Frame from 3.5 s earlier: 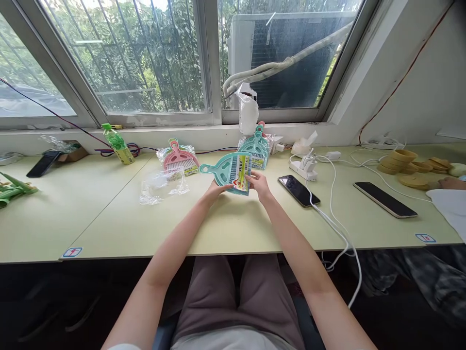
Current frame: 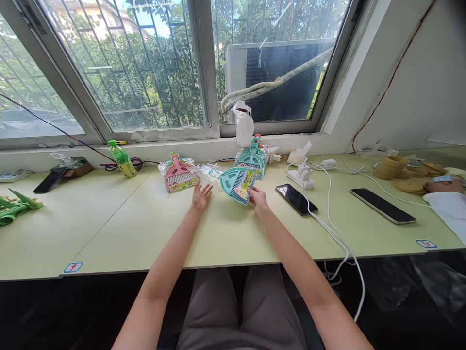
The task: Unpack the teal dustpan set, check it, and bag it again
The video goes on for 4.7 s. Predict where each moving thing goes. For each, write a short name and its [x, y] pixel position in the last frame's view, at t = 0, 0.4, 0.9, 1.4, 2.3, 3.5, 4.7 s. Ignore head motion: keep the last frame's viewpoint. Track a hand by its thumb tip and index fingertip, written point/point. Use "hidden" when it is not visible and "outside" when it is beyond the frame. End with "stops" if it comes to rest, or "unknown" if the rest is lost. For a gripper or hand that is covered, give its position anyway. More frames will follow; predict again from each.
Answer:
clear plastic bag: [206, 174] [201, 177] [211, 174] [220, 177] [219, 178] [220, 176] [226, 181]
left hand: [202, 177]/[202, 177] [207, 178]/[215, 177] [220, 189]/[220, 177] [229, 190]/[236, 190] [234, 194]/[232, 187] [234, 196]/[229, 183] [236, 201]/[241, 200]

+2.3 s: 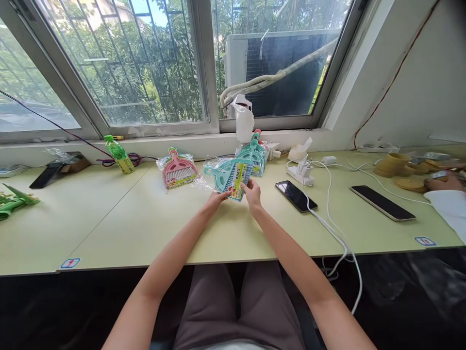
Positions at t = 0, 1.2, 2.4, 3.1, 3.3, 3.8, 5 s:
teal dustpan and brush set: [232, 178] [235, 178] [237, 181] [237, 179] [237, 178] [238, 177] [243, 175]
clear plastic bag: [217, 174] [219, 172] [224, 177] [227, 175] [226, 176] [229, 173] [240, 174]
left hand: [233, 191]/[230, 184] [232, 193]/[228, 180] [235, 198]/[239, 197] [235, 192]/[237, 190] [236, 193]/[238, 192] [237, 194]/[234, 186] [243, 199]/[249, 195]
right hand: [241, 183]/[243, 180] [243, 182]/[243, 179] [249, 182]/[249, 179] [246, 180]/[246, 180] [246, 180]/[246, 180] [252, 174]/[252, 172] [257, 174]/[255, 173]

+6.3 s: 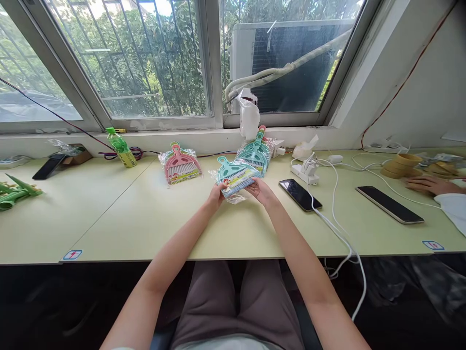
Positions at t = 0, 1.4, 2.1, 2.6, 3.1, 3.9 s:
left hand: [228, 187]/[228, 180] [220, 191]/[226, 189] [223, 196]/[227, 191] [231, 191]/[218, 173] [223, 188]/[220, 178] [175, 176]/[175, 177]

